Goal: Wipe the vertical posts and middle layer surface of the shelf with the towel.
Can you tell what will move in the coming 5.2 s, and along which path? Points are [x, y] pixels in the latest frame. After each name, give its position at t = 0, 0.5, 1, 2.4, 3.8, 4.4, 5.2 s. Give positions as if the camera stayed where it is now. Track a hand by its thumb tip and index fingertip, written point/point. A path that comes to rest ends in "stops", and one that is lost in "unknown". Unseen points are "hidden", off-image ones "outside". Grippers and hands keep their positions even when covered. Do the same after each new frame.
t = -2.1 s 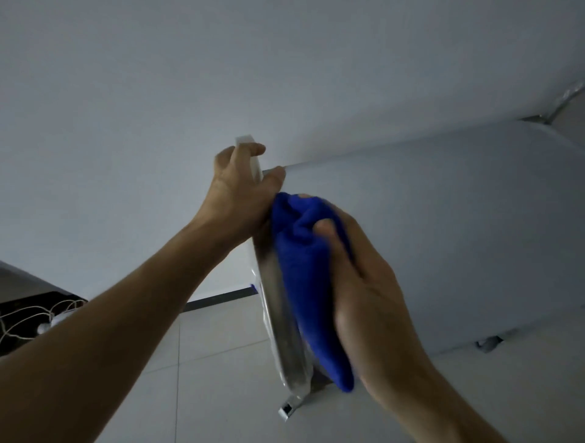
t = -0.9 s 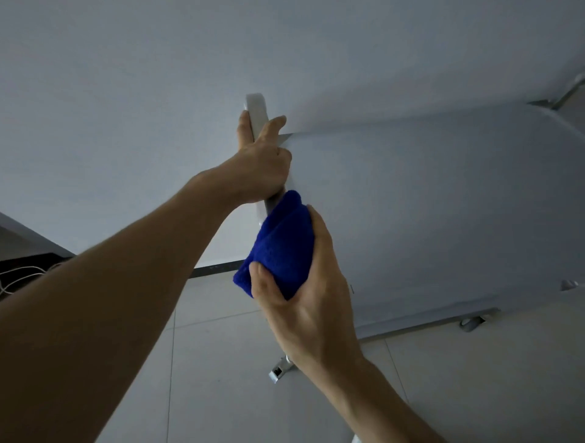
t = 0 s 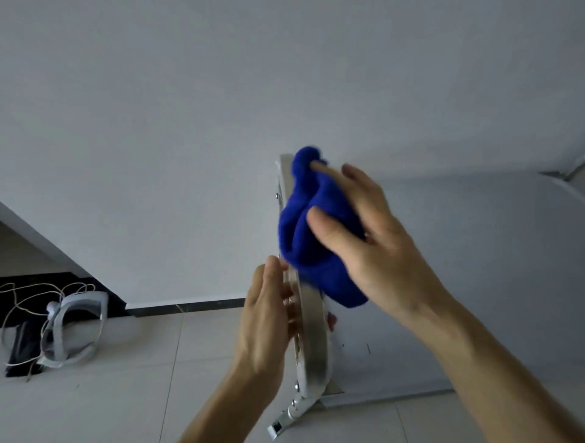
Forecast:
blue towel: [315, 233] [281, 183] [283, 165] [371, 324] [308, 399] [308, 402] [350, 388]
right hand: [311, 216]/[310, 171] [271, 180]/[262, 160] [280, 167]/[280, 155] [387, 327]/[373, 303] [300, 419]/[284, 420] [317, 421]/[301, 427] [334, 420]/[331, 386]

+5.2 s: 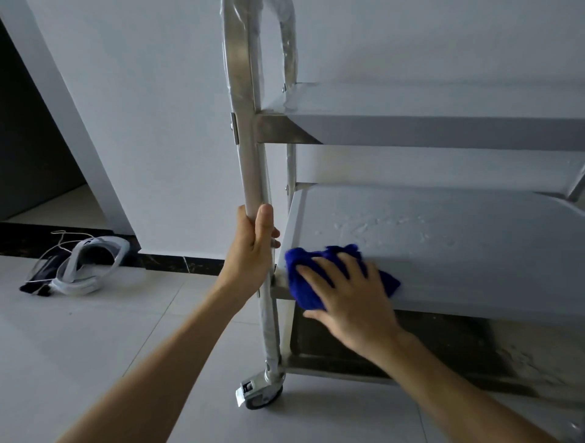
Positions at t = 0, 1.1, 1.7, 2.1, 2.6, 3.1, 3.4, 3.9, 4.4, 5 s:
blue towel: [331, 274] [500, 284] [311, 235] [300, 246] [343, 219] [333, 253] [445, 253] [455, 256] [399, 215] [457, 236]
left hand: [265, 205]/[269, 216] [276, 193]/[253, 187] [262, 169]/[271, 174] [265, 172]/[270, 177] [262, 172]/[269, 176] [267, 172]/[270, 186] [270, 183]/[241, 178] [371, 277]/[367, 249] [363, 279]/[366, 259] [361, 278]/[367, 261]
right hand: [304, 315]/[306, 265] [494, 299]/[475, 264] [291, 235]/[288, 222] [281, 258]/[268, 250] [321, 220]/[317, 207] [336, 262]/[319, 248] [444, 261]/[426, 243] [450, 259]/[436, 241] [373, 214]/[372, 204] [450, 238]/[441, 225]

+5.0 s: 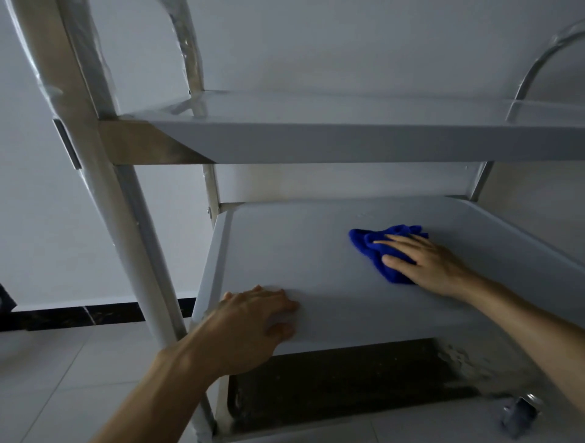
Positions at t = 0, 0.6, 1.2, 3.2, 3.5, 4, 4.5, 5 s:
blue towel: [391, 250] [258, 256] [239, 208] [411, 304] [524, 294] [549, 281] [545, 269] [536, 247]
left hand: [296, 319]/[301, 293] [285, 323]/[288, 288] [285, 320]/[290, 274] [266, 302]/[262, 288] [274, 300]/[267, 290] [458, 295]/[442, 271] [448, 282]/[434, 261] [447, 286]/[441, 269]
right hand: [385, 253]/[374, 239] [261, 268]/[241, 256] [234, 205]/[238, 201] [406, 348]/[388, 291] [535, 335]/[507, 279] [559, 281]/[542, 265] [541, 265]/[539, 254] [537, 242]/[542, 237]

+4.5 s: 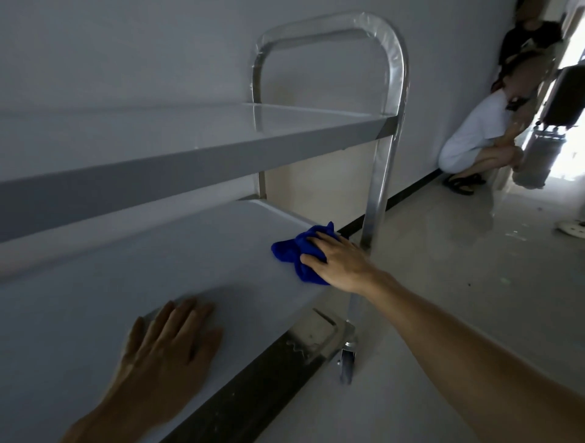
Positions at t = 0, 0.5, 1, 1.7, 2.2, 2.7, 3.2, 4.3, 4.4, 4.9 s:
blue towel: [308, 253] [304, 232] [292, 232] [297, 258] [244, 246] [274, 259] [199, 293] [250, 210] [234, 214] [145, 267]
left hand: [203, 329]/[210, 293] [209, 330]/[215, 301] [221, 328]/[216, 304] [226, 292]/[222, 281] [154, 326]/[154, 304] [154, 323]/[156, 301] [128, 329]/[149, 303] [156, 296]/[140, 273] [156, 296]/[140, 273] [64, 328]/[68, 312]
right hand: [302, 253]/[303, 240] [301, 229]/[307, 221] [271, 242]/[262, 229] [295, 267]/[277, 255] [221, 253]/[214, 240] [278, 262]/[260, 253] [181, 310]/[162, 292] [240, 208]/[242, 210] [216, 212]/[218, 211] [140, 270]/[129, 261]

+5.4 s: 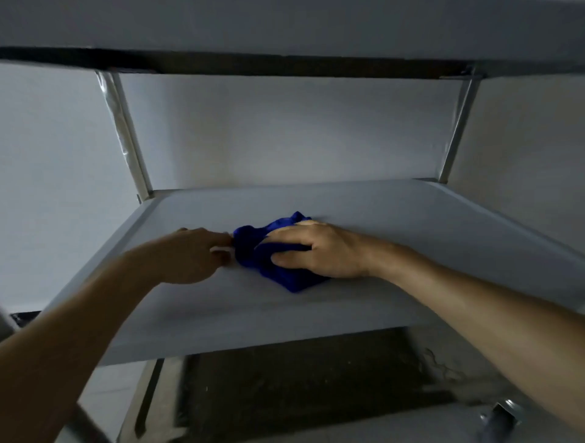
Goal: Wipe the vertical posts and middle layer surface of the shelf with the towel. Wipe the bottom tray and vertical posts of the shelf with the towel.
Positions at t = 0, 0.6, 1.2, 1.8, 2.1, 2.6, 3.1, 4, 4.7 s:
blue towel: [282, 252] [327, 313] [490, 285] outside outside outside outside [568, 351] outside
left hand: [229, 250]/[244, 241] [241, 272]/[250, 266] [354, 341]/[350, 303] [463, 345]/[459, 297] [569, 300]/[558, 256] [584, 275]/outside [582, 282]/outside outside outside
right hand: [273, 254]/[255, 246] [339, 352]/[315, 282] [502, 324]/[488, 268] outside outside outside outside [528, 349]/[561, 335] [559, 291]/outside

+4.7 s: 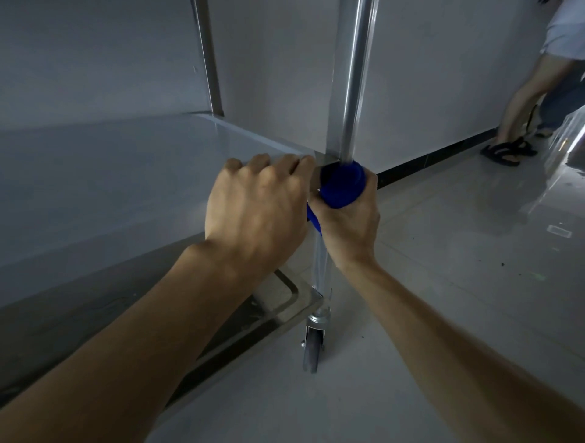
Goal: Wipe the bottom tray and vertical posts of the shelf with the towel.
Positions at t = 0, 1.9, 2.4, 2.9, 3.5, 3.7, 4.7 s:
blue towel: [338, 189] [262, 297] [161, 367] [229, 295] [246, 291] [172, 350] outside
left hand: [290, 175]/[298, 167] [137, 388]/[151, 362] unknown
right hand: [305, 195]/[345, 168] [254, 294]/[264, 268] [161, 386]/[139, 342] [198, 303]/[199, 275] [225, 285]/[231, 260] [170, 324]/[167, 294] [260, 306]/[252, 290]

